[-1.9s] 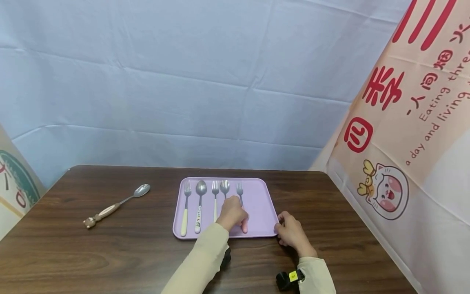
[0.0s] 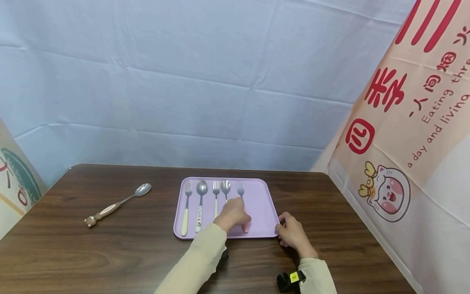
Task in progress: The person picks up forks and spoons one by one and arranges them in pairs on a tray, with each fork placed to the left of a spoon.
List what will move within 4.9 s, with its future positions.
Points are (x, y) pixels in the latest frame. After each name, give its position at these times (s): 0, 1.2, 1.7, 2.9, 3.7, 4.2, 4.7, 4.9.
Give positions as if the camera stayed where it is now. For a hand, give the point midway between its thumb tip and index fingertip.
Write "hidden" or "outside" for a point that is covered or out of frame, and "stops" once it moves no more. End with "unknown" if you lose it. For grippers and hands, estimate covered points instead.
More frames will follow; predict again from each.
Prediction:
left hand: (250, 221) (249, 227) (241, 221) (210, 207) (182, 206) (165, 205) (151, 206) (146, 206)

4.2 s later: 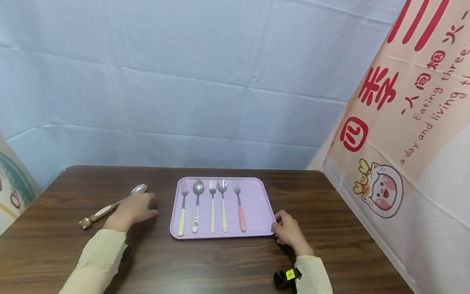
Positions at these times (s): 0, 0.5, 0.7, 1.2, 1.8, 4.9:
spoon with bear-shaped handle: (112, 206) (112, 206) (112, 206) (112, 206) (123, 202) hidden
left hand: (161, 205) (147, 207) (142, 207) (130, 208) (119, 207) unknown

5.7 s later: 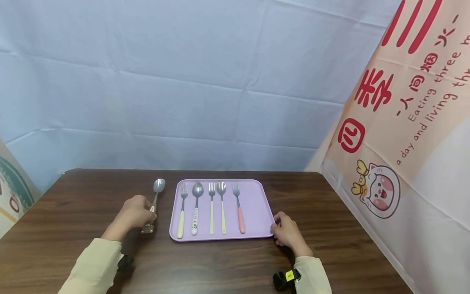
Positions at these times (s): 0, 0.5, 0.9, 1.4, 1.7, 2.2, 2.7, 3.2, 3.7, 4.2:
spoon with bear-shaped handle: (154, 206) (170, 207) (184, 208) (199, 208) (208, 209) (218, 209) (229, 209) (238, 208) (247, 207) (250, 207)
left hand: (156, 217) (171, 217) (185, 216) (202, 217) (212, 218) (222, 219) (234, 218) (244, 218) (254, 216) (257, 215)

